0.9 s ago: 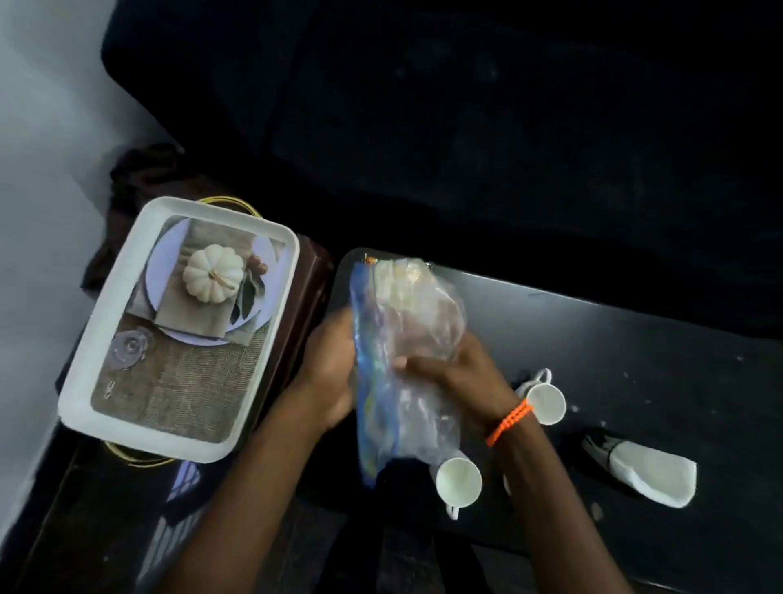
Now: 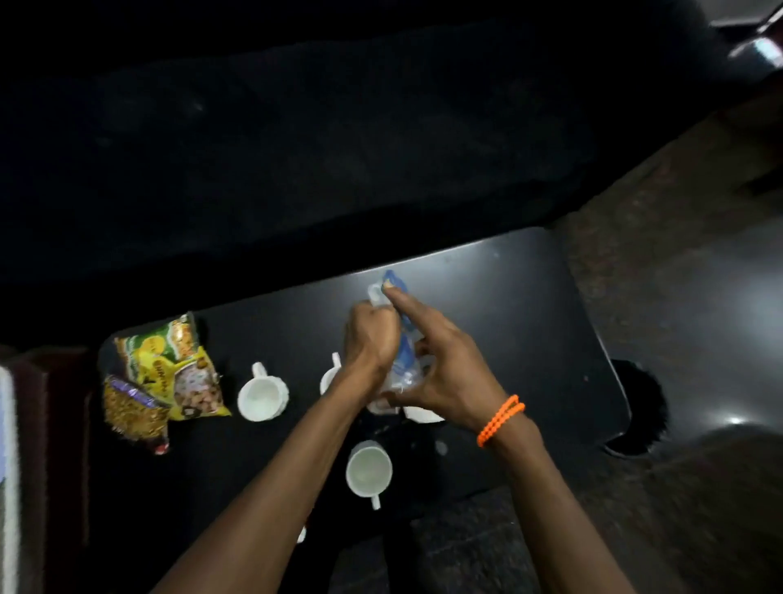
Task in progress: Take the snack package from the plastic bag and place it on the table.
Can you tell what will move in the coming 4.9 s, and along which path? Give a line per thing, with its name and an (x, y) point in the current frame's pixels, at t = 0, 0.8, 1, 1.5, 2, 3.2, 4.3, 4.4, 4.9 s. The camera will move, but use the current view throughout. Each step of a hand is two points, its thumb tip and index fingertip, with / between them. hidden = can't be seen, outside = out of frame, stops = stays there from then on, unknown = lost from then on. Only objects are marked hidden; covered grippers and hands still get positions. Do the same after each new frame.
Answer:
clear plastic zip bag with blue strip: (396, 343) (662, 414) (713, 428) (719, 387) hidden hidden hidden hidden hidden
brown and purple mixture snack packet: (136, 413) (136, 413) (136, 413) (136, 413) (136, 413) (140, 343) (271, 314) (271, 314) (267, 325)
left hand: (387, 300)/(407, 320) (634, 412)/(636, 401) (682, 429)/(685, 410) (660, 383)/(675, 379) (482, 305)/(487, 293) (89, 370)/(95, 376) (277, 328)/(268, 293) (275, 326)/(268, 292) (199, 363)/(203, 337)
right hand: (376, 397)/(385, 291) (625, 448)/(654, 392) (677, 435)/(705, 413) (674, 440)/(676, 398) (525, 294)/(544, 270) (175, 349)/(170, 324) (287, 325)/(295, 290) (288, 325)/(295, 290) (211, 363)/(222, 340)

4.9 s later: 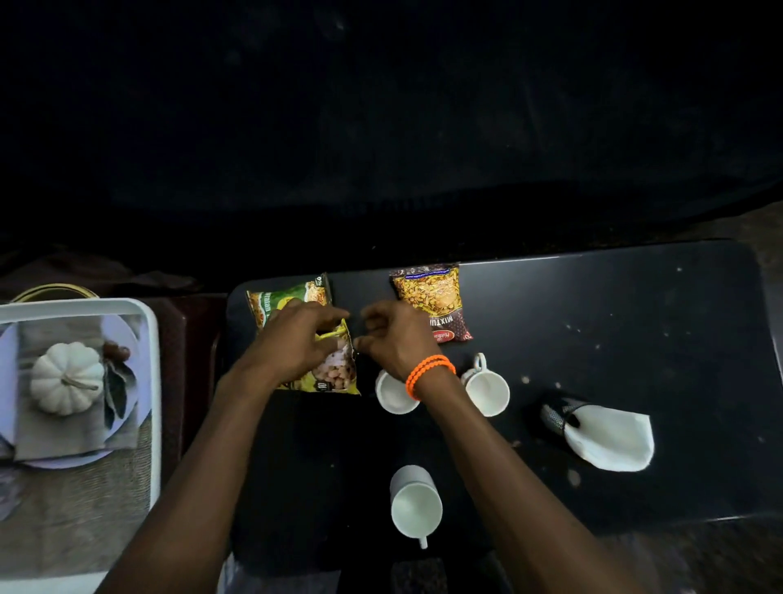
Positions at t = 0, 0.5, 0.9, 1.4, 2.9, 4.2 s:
yellow soya chunks packet: (325, 364) (350, 327) (500, 284) (528, 304) (537, 304) (529, 310)
green snack packet: (289, 298) (289, 298) (289, 298) (289, 298) (289, 298) (326, 312)
left hand: (343, 339)/(344, 309) (325, 278)/(326, 278) (462, 258)/(446, 249) (512, 312)/(508, 278) (545, 315)/(548, 278) (339, 327)/(320, 279)
right hand: (356, 342)/(364, 317) (348, 344)/(365, 302) (515, 269)/(521, 258) (517, 321)/(539, 287) (536, 336)/(553, 283) (420, 319)/(420, 281)

